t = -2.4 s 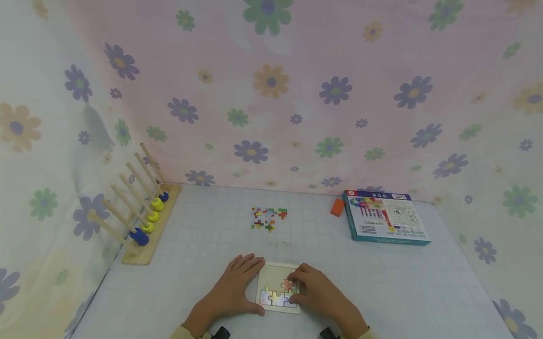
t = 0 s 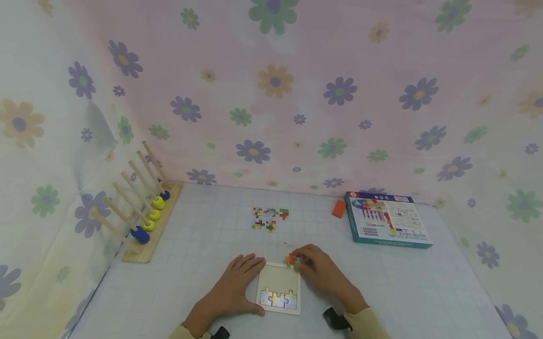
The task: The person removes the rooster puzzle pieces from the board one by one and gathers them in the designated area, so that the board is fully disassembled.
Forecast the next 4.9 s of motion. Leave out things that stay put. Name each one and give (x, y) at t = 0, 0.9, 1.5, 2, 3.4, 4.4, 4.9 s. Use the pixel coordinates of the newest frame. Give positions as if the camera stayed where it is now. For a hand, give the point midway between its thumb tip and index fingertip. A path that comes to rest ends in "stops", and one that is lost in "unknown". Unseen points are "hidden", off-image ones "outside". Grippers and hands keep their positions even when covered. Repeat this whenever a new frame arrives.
orange and green puzzle piece: (292, 261) (284, 226) stops
right hand: (298, 262) (290, 227) (290, 228) (293, 229) (272, 300) stops

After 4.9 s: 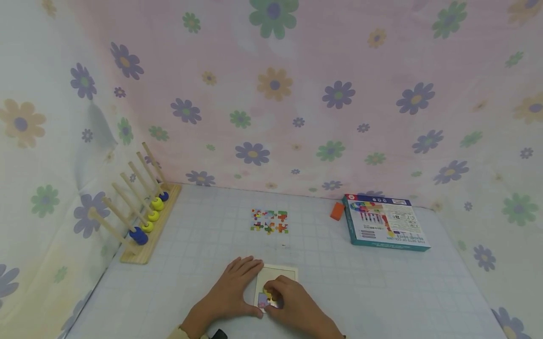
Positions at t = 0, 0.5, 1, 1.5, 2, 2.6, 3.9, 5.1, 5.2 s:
lilac corner puzzle piece: (264, 299) (265, 289) (258, 248) (255, 238) stops
right hand: (268, 302) (270, 290) (262, 247) (259, 240) (259, 240) (259, 240) (275, 277) (276, 308) (276, 308)

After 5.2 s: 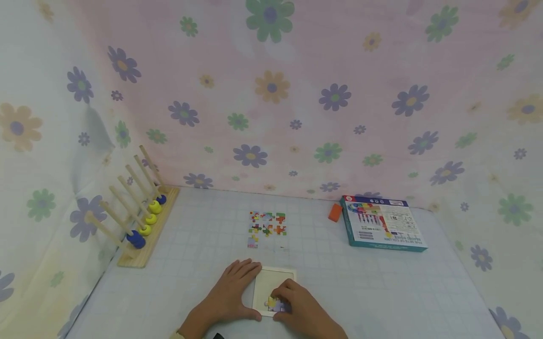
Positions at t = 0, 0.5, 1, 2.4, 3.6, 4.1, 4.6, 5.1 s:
yellow and lilac puzzle piece: (274, 304) (274, 304) (274, 305) (278, 274) (267, 242) stops
right hand: (275, 310) (275, 310) (276, 310) (280, 275) (271, 244) stops

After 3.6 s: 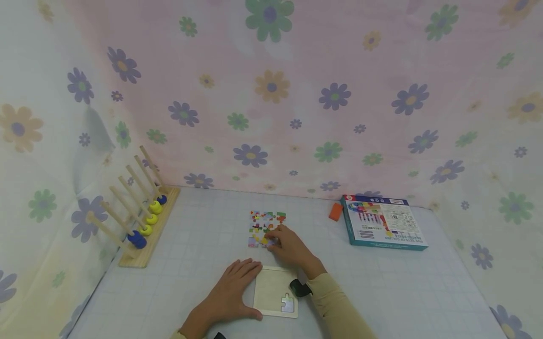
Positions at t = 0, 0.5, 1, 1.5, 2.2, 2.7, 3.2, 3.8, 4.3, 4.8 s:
right hand: (271, 243) (272, 244) (272, 244) (273, 244) (283, 251) (287, 296) (289, 309) stops

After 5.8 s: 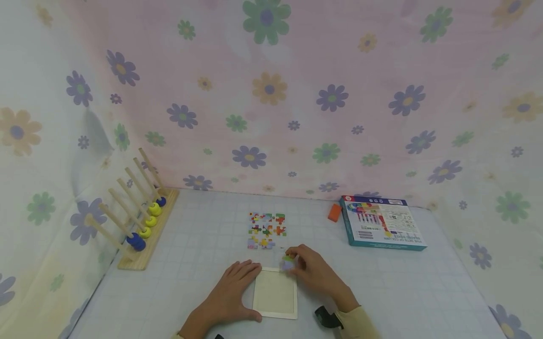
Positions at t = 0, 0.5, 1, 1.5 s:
green and lilac corner puzzle piece: (288, 263) (281, 242) stops
right hand: (291, 264) (286, 244) stops

